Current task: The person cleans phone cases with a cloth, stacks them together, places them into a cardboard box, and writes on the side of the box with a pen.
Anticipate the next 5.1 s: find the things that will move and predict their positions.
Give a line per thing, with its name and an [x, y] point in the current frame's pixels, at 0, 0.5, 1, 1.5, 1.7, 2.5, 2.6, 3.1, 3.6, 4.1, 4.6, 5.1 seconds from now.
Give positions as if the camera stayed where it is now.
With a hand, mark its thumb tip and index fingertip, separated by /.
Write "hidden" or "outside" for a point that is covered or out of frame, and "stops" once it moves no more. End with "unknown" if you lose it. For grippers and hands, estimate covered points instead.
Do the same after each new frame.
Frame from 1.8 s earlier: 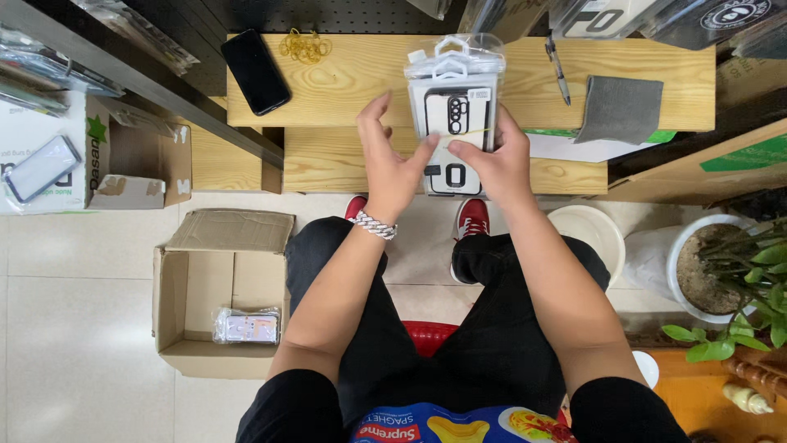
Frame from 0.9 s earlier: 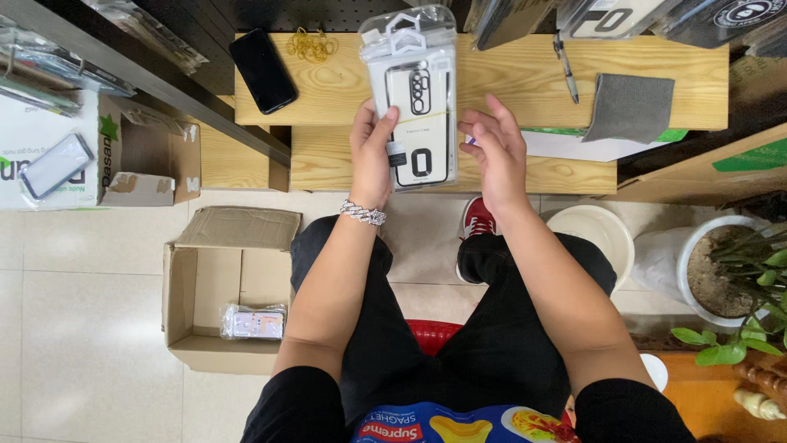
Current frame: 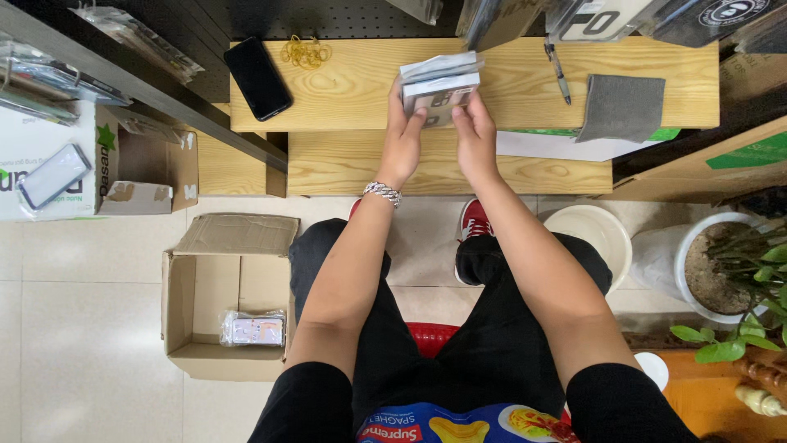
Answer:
bundle of packaged black-and-white phone cases: [440, 89] [353, 123] [65, 256] [132, 262] [128, 270] [98, 319] [98, 319] [98, 319] [98, 319] [155, 332] [193, 387] [264, 360]
clear ballpoint pen: [558, 73] [546, 62] [578, 149] [502, 210] [495, 210] [468, 206] [465, 207] [467, 204] [478, 189] [477, 208] [455, 197] [509, 208]
open brown cardboard box: [230, 297] [230, 297] [230, 297] [230, 297] [230, 297] [230, 297] [230, 297] [230, 297] [113, 340] [122, 336] [152, 384] [229, 340]
bundle of lilac giraffe phone cases: [255, 329] [255, 329] [255, 329] [255, 329] [255, 329] [255, 329] [255, 329] [255, 329] [255, 329] [153, 363] [171, 432] [194, 419]
left hand: [425, 111]/[409, 71] [365, 134]/[354, 121] [151, 214]/[140, 217] [188, 237]/[186, 248] [193, 251]/[193, 258] [262, 280]/[250, 261] [268, 280]/[257, 267] [287, 290]/[273, 278] [271, 358]/[290, 372] [281, 360]/[280, 366] outside outside
right hand: [455, 108]/[461, 77] [535, 88]/[543, 63] [585, 137]/[584, 132] [518, 229]/[527, 212] [514, 230]/[520, 214] [492, 221]/[493, 205] [491, 224]/[493, 209] [493, 221]/[493, 204] [502, 209]/[489, 192] [506, 221]/[491, 210] [490, 211]/[475, 200] [507, 225]/[498, 229]

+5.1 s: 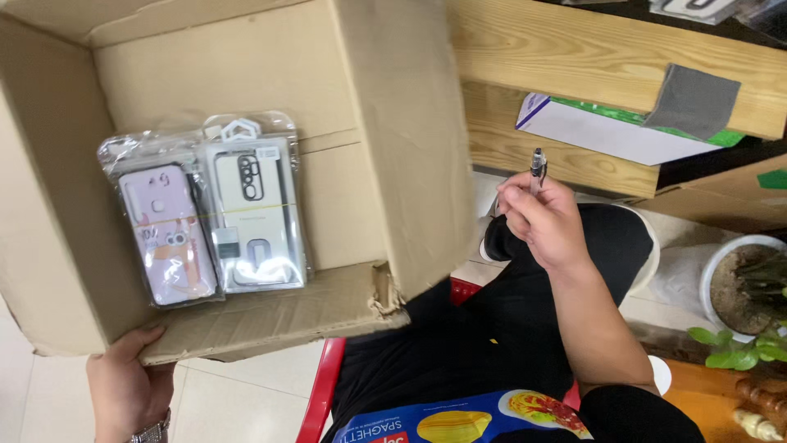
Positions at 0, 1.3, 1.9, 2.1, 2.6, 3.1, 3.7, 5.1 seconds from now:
bundle of packaged black-and-white phone cases: [255, 207] [631, 132] stops
clear ballpoint pen: [536, 180] [634, 204] [680, 222] [695, 229] [612, 202] [606, 213] [588, 223] [580, 225]
open brown cardboard box: [234, 166] [627, 120] [751, 130] [734, 132] outside outside outside outside
bundle of lilac giraffe phone cases: [166, 229] [604, 105] stops
left hand: [162, 335]/[159, 328] [445, 150]/[432, 148] [443, 192]/[475, 185] [453, 168]/[481, 165] [502, 227]/[513, 194] [539, 215]/[546, 184] [511, 207]/[522, 193] [498, 180]/[510, 202]
right hand: [513, 196]/[503, 196] [621, 196]/[603, 191] [740, 219]/[674, 244] [756, 231]/[687, 252] [638, 197]/[580, 188] [563, 197]/[564, 197] [557, 195]/[559, 201] [554, 193]/[554, 201]

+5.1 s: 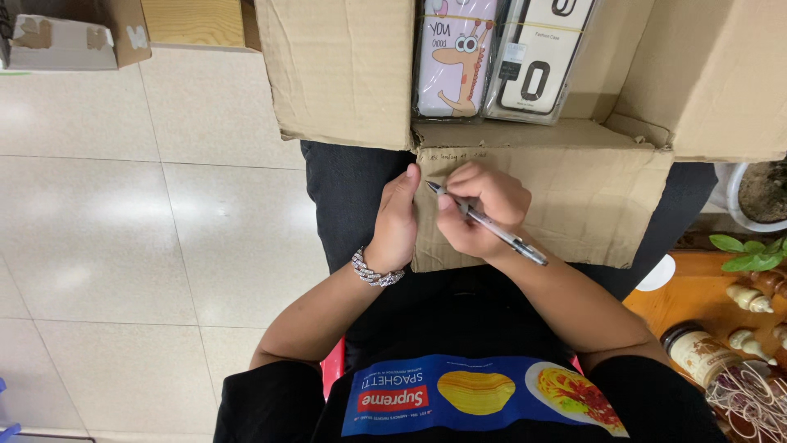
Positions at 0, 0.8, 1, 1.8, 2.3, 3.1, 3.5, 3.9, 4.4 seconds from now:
open brown cardboard box: [539, 80] [534, 83] [532, 83] [524, 85] [527, 83] [534, 79] [536, 77] stops
left hand: [408, 171]/[433, 191] [413, 169]/[441, 193] [413, 176]/[442, 181] [432, 192]/[446, 159] [434, 192]/[445, 158] [426, 189]/[444, 161] stops
right hand: [438, 196]/[449, 200] [445, 177]/[453, 198] [444, 175]/[453, 196] [436, 175]/[448, 198] [442, 173]/[453, 197] [450, 175]/[460, 193] [451, 174]/[460, 196] [450, 171]/[462, 199] [455, 172]/[465, 200]

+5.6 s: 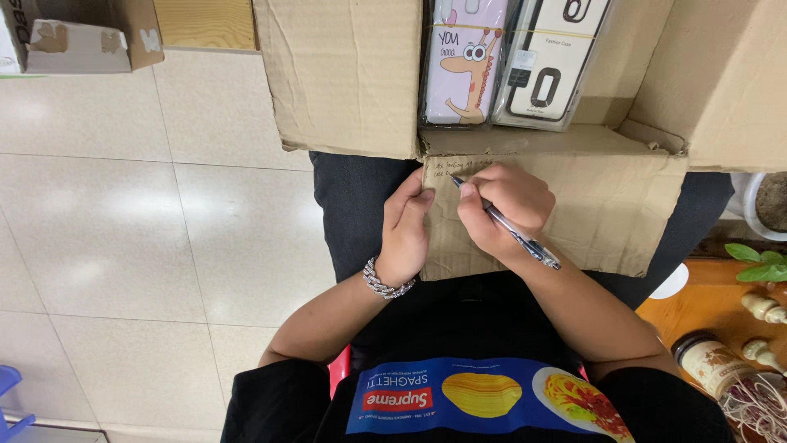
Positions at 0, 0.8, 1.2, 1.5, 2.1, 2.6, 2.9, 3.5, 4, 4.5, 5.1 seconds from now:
clear ballpoint pen: [505, 223] [510, 218] [515, 216] [514, 217] [525, 216] [519, 218] [522, 215] [523, 215] [525, 218] [535, 217] [532, 215]
right hand: [468, 179]/[479, 210] [471, 178]/[482, 211] [473, 176]/[487, 210] [474, 177]/[484, 210] [485, 175]/[498, 209] [479, 178]/[487, 207] [480, 176]/[489, 207] [483, 175]/[497, 210] [486, 174]/[499, 210] stops

